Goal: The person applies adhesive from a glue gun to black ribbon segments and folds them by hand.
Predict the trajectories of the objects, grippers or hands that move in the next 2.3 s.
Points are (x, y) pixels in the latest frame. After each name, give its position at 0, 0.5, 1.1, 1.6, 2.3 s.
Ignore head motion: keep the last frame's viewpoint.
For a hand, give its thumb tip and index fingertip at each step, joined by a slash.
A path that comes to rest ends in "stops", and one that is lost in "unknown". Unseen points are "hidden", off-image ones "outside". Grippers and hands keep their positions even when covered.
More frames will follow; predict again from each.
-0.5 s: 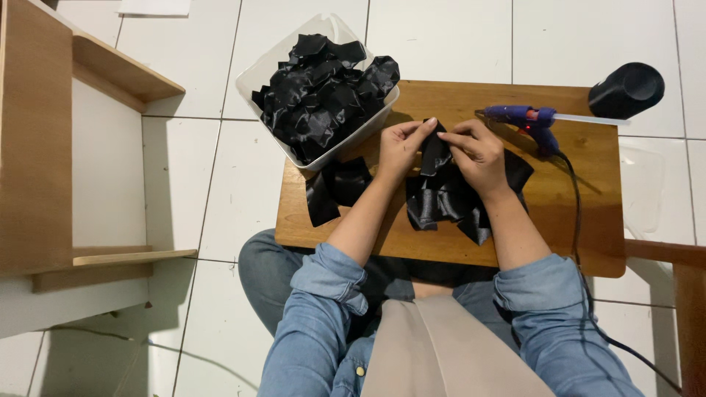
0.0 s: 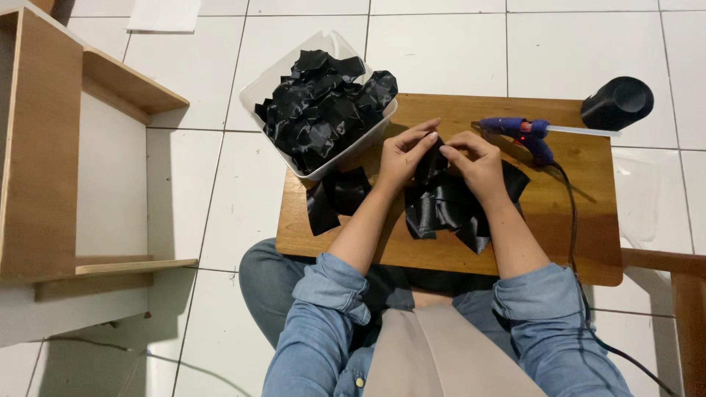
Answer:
black satin ribbon segment: (430, 161) (433, 166) (429, 164) (431, 169) (460, 131)
left hand: (438, 135)/(438, 132) (444, 141)/(443, 141) (438, 137)/(439, 137) (441, 142)/(440, 131) (418, 129)/(420, 121)
right hand: (440, 149)/(443, 146) (440, 156)/(442, 152) (437, 155)/(437, 153) (442, 153)/(446, 148) (477, 138)/(490, 127)

